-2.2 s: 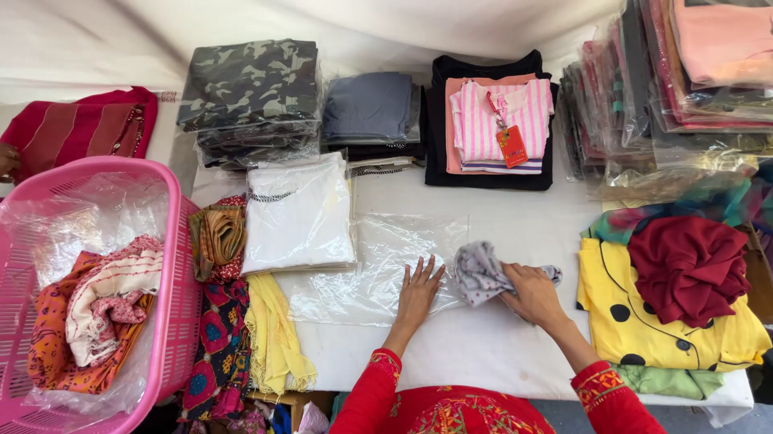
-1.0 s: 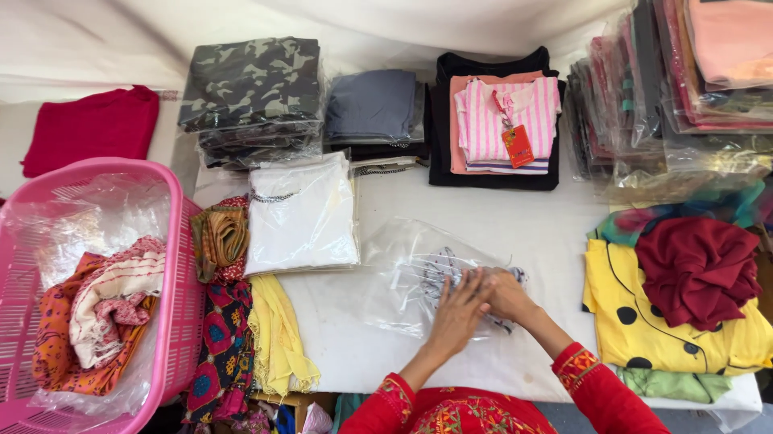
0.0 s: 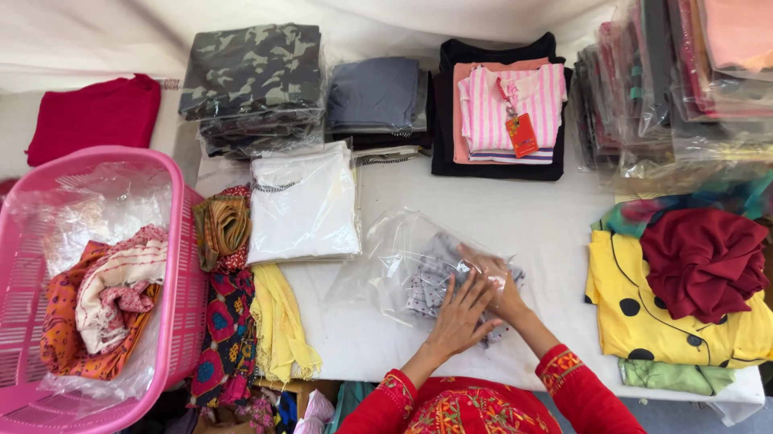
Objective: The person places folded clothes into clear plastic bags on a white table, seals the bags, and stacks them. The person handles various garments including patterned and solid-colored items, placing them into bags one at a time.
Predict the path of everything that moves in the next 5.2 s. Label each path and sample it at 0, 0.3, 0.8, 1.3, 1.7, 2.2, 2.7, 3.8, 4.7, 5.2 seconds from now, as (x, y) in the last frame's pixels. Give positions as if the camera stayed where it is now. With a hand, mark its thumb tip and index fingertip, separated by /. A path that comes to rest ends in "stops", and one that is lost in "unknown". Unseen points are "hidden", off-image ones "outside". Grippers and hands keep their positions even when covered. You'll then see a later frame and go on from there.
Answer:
grey polka-dot garment: (457, 285) (459, 278) (427, 270) (465, 279) (458, 273) (422, 264) (430, 263) (416, 235) (433, 223) (438, 250)
clear plastic bag: (423, 270) (418, 269) (423, 275) (460, 272) (462, 277) (451, 277) (457, 279) (418, 265) (431, 235) (436, 254)
left hand: (501, 325)/(496, 283) (492, 325)/(488, 287) (481, 328)/(482, 298) (513, 335)/(527, 308) (395, 323)/(375, 302) (381, 317)/(365, 305) (410, 294)/(385, 285) (381, 294)/(361, 274) (373, 260)/(375, 250) (384, 313)/(382, 310)
right hand: (466, 284)/(461, 253) (461, 299)/(445, 274) (408, 308)/(395, 277) (461, 310)/(454, 279) (444, 302)/(441, 272) (426, 293)/(418, 262) (474, 293)/(477, 269) (463, 315)/(474, 274) (498, 249)/(497, 242) (504, 292)/(506, 295)

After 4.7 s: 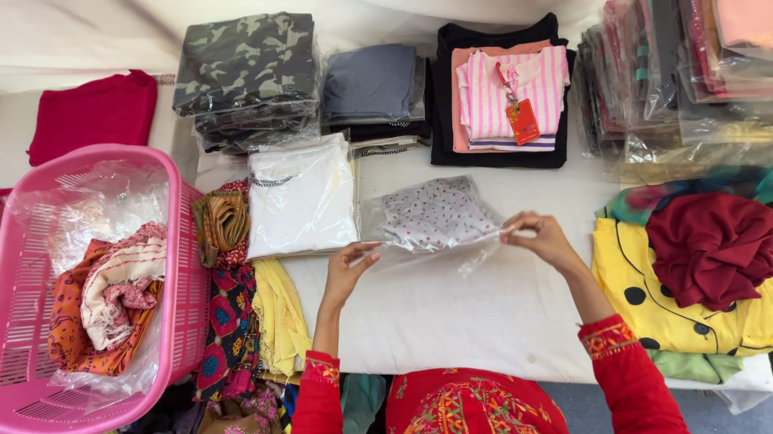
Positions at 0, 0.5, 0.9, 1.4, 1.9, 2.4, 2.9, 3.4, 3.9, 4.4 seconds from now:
grey polka-dot garment: (437, 215) (444, 240) (448, 243) (448, 252) (442, 252) (443, 247) (443, 247) (441, 249) (445, 254) (448, 267)
clear plastic bag: (435, 227) (442, 244) (445, 247) (445, 253) (440, 253) (443, 247) (443, 247) (438, 250) (444, 256) (446, 268)
left hand: (377, 253)/(378, 243) (390, 304)/(388, 301) (375, 279)/(374, 278) (407, 296)/(396, 281) (389, 275)/(389, 272) (440, 272)/(422, 243) (438, 270)/(421, 242) (418, 269)/(399, 250) (395, 268)/(392, 265) (400, 279)/(384, 268)
right hand: (505, 240)/(503, 233) (511, 282)/(513, 286) (535, 263)/(516, 258) (500, 278)/(504, 245) (492, 257)/(499, 237) (452, 265)/(457, 231) (449, 264)/(456, 230) (465, 254)/(479, 224) (493, 254)/(507, 253) (497, 270)/(494, 268)

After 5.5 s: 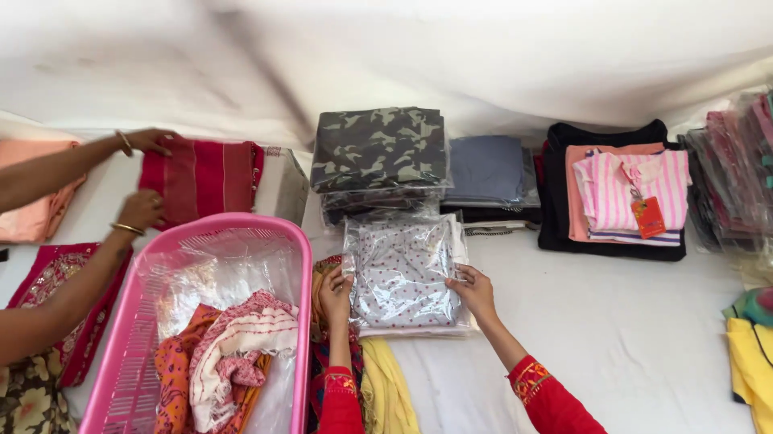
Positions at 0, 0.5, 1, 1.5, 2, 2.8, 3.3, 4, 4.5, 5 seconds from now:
grey polka-dot garment: (403, 274) (410, 272) (419, 278) (419, 278) (419, 278) (419, 278) (419, 278) (419, 278) (419, 278) hidden
blue garment in plastic bag: (487, 170) (487, 170) (487, 170) (487, 170) (487, 170) (493, 163) (575, 274) (562, 346) (577, 311) (413, 268)
left hand: (354, 277)/(343, 266) (206, 213)/(205, 203) (413, 268)/(390, 243) (414, 269)/(390, 244) (442, 247)/(431, 226) (490, 197)/(492, 179) (557, 317)/(571, 297) (504, 348)/(494, 343) (511, 322)/(501, 300) (377, 286)/(367, 269)
right hand: (448, 280)/(457, 265) (419, 268)/(428, 233) (417, 275)/(425, 241) (418, 278)/(426, 244) (510, 289)/(518, 272) (533, 320)/(546, 301) (639, 349)/(598, 333) (617, 391)/(621, 377) (607, 368)/(612, 356) (458, 290)/(475, 270)

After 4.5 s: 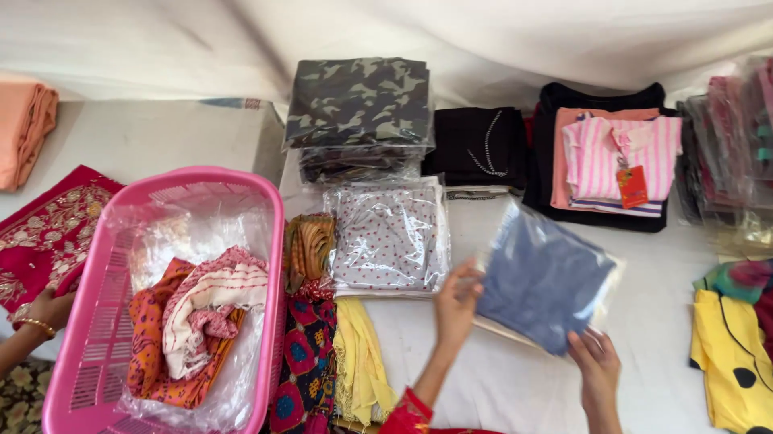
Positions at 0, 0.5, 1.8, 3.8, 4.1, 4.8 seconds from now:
blue garment in plastic bag: (543, 280) (386, 231) (389, 218) stops
clear plastic bag: hidden hidden hidden (184, 273) (279, 284) (493, 311)
left hand: (478, 287)/(470, 266) (349, 247)/(340, 230) (383, 220)/(368, 195) (145, 313)/(144, 304) unknown
right hand: (573, 339)/(581, 327) (430, 255)/(450, 236) (400, 233)/(413, 199) unknown

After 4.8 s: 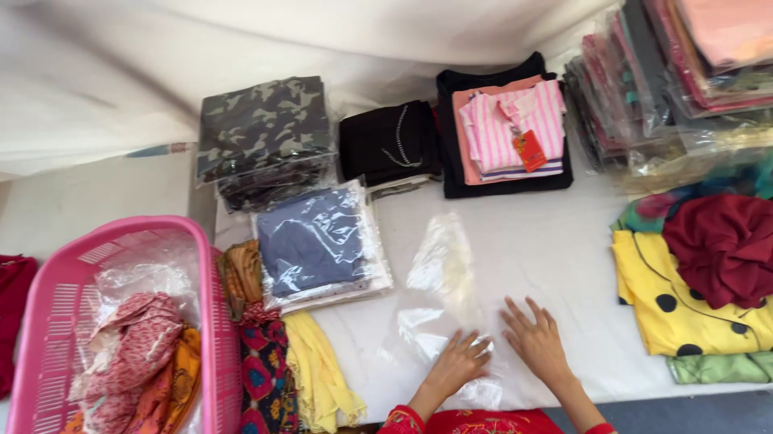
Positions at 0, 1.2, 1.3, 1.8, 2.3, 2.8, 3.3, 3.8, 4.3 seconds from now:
clear plastic bag: (442, 307) (460, 304) (462, 306) (474, 308) (484, 311) (444, 313) (460, 333) (490, 309) (489, 308)
left hand: (487, 371)/(486, 355) (510, 362)/(502, 336) (504, 352)/(502, 337) (477, 332)/(477, 314) (466, 243)/(462, 235) (529, 351)/(521, 349) (536, 376)/(533, 367) (497, 334)/(486, 302) (483, 313)/(471, 282)
right hand: (506, 333)/(499, 306) (508, 316)/(514, 281) (505, 324)/(515, 281) (539, 304)/(533, 291) (540, 289)/(545, 265) (539, 296)/(511, 297) (533, 311)/(529, 286) (561, 328)/(553, 303) (509, 329)/(519, 291)

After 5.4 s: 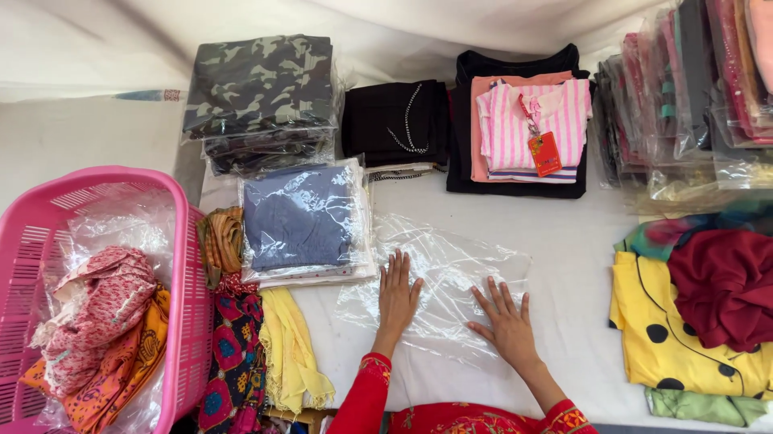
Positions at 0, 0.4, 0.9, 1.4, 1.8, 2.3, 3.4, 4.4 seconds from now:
clear plastic bag: (437, 287) (429, 283) (435, 296) (424, 312) (463, 352) (481, 308) (437, 280) (413, 265)
left hand: (421, 279)/(406, 253) (422, 275)/(402, 248) (427, 353)/(423, 324) (414, 350)/(430, 329) (442, 359)/(452, 345) (466, 320)/(437, 285) (458, 285)/(444, 256) (472, 299)/(469, 284)
right hand: (468, 325)/(475, 286) (464, 317)/(472, 281) (497, 378)/(506, 313) (490, 338)/(482, 313) (523, 367)/(515, 368) (532, 333)/(553, 325) (495, 296)/(527, 269) (419, 148)/(446, 141)

